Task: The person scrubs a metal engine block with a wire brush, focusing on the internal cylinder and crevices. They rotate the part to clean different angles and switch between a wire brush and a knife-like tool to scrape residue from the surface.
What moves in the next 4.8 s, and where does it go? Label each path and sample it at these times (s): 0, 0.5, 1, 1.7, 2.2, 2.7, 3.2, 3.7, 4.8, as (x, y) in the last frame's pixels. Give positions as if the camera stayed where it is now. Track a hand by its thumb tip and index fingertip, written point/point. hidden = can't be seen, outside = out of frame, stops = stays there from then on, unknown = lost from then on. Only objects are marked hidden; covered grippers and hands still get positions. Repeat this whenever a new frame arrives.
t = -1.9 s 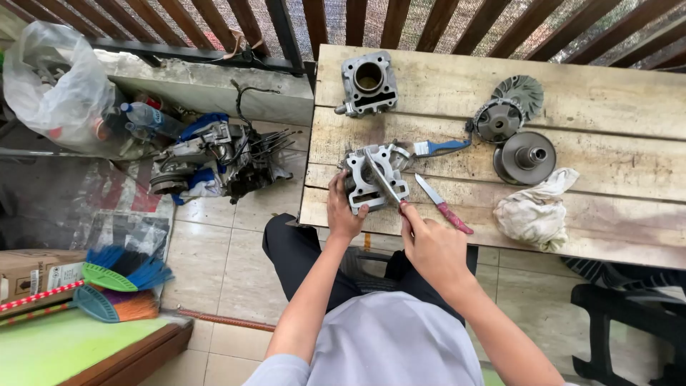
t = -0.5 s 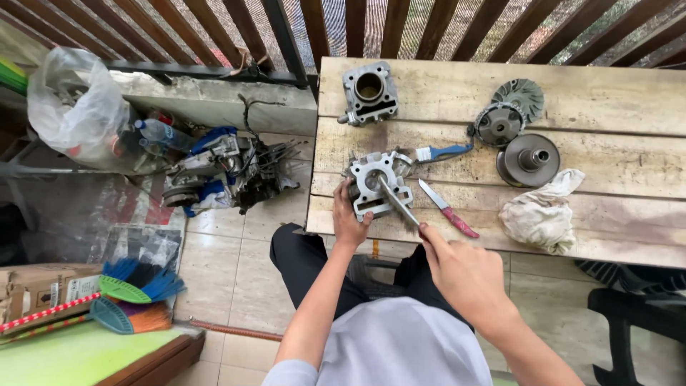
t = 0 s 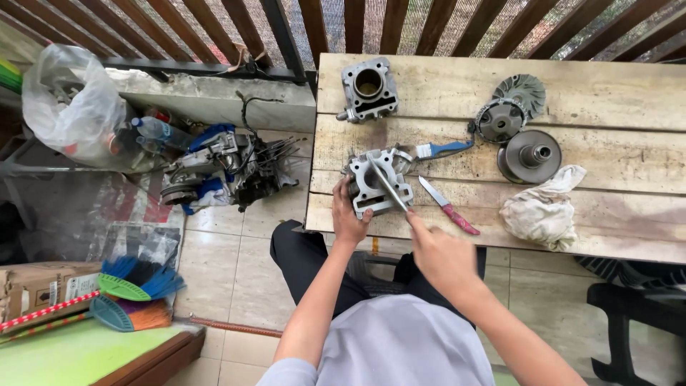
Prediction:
wire brush with red handle: (397, 198) (392, 190) (394, 193) (389, 196) (394, 201) (396, 202) (390, 203) (467, 180) (429, 163)
knife with pink-red handle: (448, 207) (448, 207) (448, 207) (448, 207) (448, 207) (448, 207) (448, 207) (448, 207) (414, 169)
right hand: (413, 234)/(412, 215) (413, 230)/(410, 213) (415, 228)/(413, 212) (420, 238)/(417, 225) (429, 232)/(425, 217) (440, 224)/(438, 210) (429, 221)/(428, 208) (489, 210)/(498, 200) (462, 196)/(456, 181)

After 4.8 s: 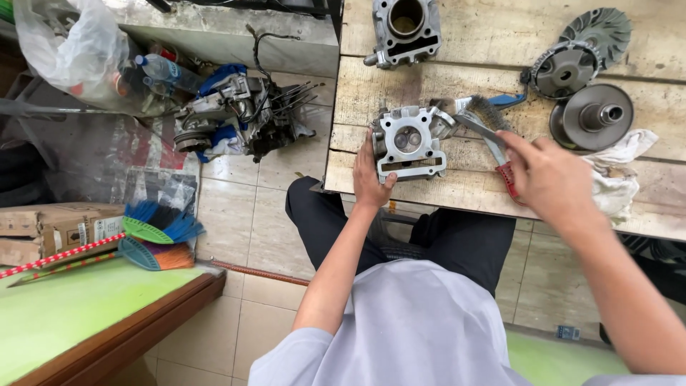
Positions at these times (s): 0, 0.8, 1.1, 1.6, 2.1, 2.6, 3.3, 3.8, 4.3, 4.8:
knife with pink-red handle: (493, 136) (449, 137) (448, 139) (458, 135) (463, 144) (461, 146) (458, 138) (460, 149) (453, 151) (448, 146)
right hand: (508, 159)/(502, 141) (461, 149)/(441, 134) (457, 152)/(436, 135) (466, 153)/(441, 130) (461, 153)/(442, 136) (462, 154)/(439, 134) (462, 148)/(439, 132) (452, 148)/(440, 138) (454, 157)/(437, 139) (459, 153)/(437, 132)

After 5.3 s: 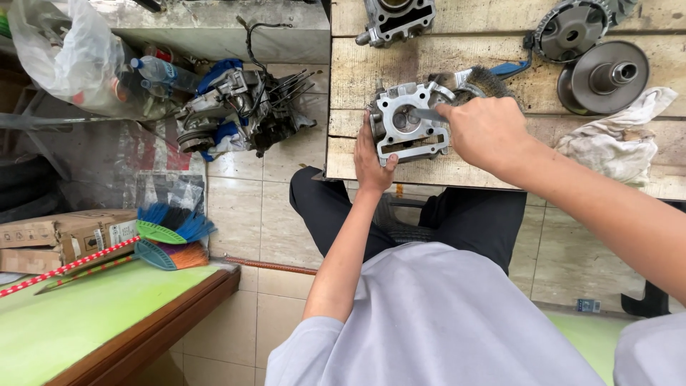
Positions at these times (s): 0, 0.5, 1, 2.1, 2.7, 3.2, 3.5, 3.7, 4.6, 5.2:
knife with pink-red handle: (438, 116) (439, 127) (448, 118) (434, 108) (436, 112) (439, 112) (440, 114) (441, 122) (455, 108) (454, 101)
right hand: (458, 124)/(436, 111) (453, 129)/(438, 119) (459, 129)/(463, 114) (462, 113)/(435, 100) (465, 120)/(431, 106) (464, 124)/(431, 108) (465, 129)/(432, 108) (467, 136)/(438, 113) (486, 117)/(453, 109) (488, 101)/(453, 101)

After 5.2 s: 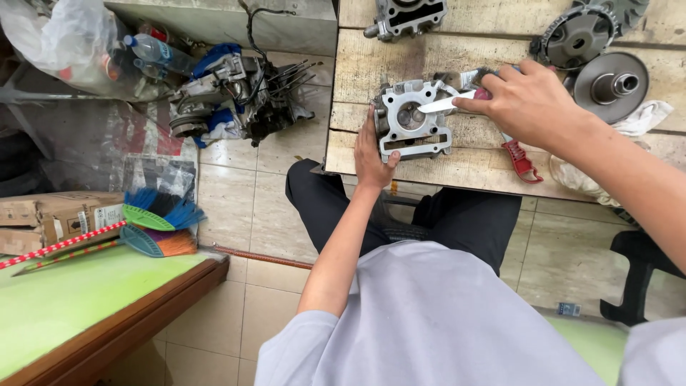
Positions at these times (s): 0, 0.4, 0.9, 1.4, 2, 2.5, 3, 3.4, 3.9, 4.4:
silver metal cylinder head: (413, 119) (414, 120) (414, 119) (410, 110) (423, 110) (436, 106) (440, 106) (440, 109) (444, 108) (446, 112)
knife with pink-red handle: (459, 100) (457, 95) (457, 94) (460, 111) (465, 143) (473, 124) (472, 130) (478, 124) (483, 123) (492, 119)
left hand: (401, 150)/(370, 109) (401, 151)/(371, 108) (401, 149)/(372, 107) (389, 130)/(366, 121) (405, 85)/(391, 69) (424, 71)/(428, 64) (432, 71)/(436, 67) (434, 76)/(439, 71) (437, 74)/(444, 71) (446, 73)/(452, 71)
right hand: (493, 101)/(458, 99) (491, 92)/(453, 93) (490, 95)/(451, 93) (453, 126)/(449, 144) (466, 156)/(451, 163) (494, 148)/(477, 126) (490, 155)/(474, 132) (498, 145)/(481, 124) (502, 141)/(484, 122) (505, 138)/(495, 116)

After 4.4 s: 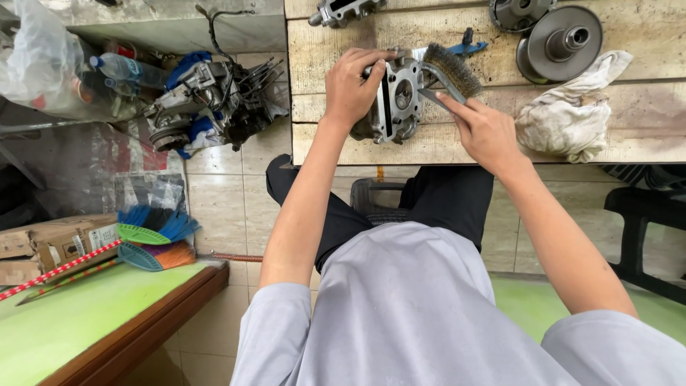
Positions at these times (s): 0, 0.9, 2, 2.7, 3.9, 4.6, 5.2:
knife with pink-red handle: (437, 99) (434, 104) (435, 105) (433, 118) (439, 113) (431, 111) (431, 118)
right hand: (454, 115)/(439, 96) (448, 113)/(433, 102) (451, 115)/(435, 103) (443, 127)/(427, 113) (447, 120)/(436, 103) (439, 120)/(427, 105) (438, 128)/(429, 109)

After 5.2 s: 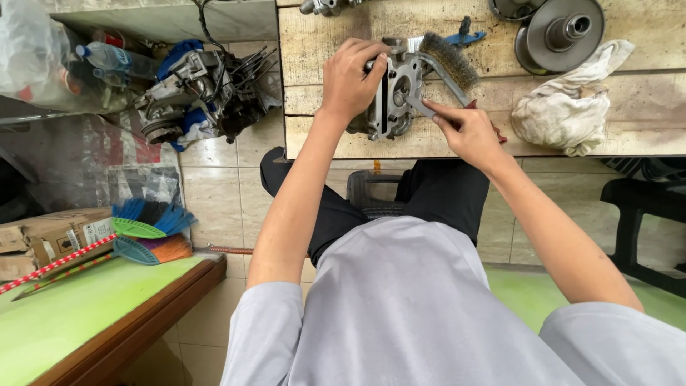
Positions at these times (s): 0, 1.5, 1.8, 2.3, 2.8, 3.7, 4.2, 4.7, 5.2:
knife with pink-red handle: (429, 110) (430, 106) (430, 106) (428, 102) (433, 95) (429, 93) (430, 94) (428, 97) (429, 105)
left hand: (383, 53)/(385, 52) (380, 52)/(385, 51) (382, 54)/(383, 51) (380, 54)/(382, 52) (368, 51)/(373, 51) (386, 59)/(387, 57) (388, 55)/(388, 53) stops
right hand: (436, 121)/(427, 101) (438, 115)/(425, 101) (442, 116)/(427, 101) (439, 115)/(426, 101) (447, 105)/(432, 92) (446, 103)/(431, 95) (453, 103)/(430, 92) (445, 106)/(428, 94) (442, 114)/(425, 103)

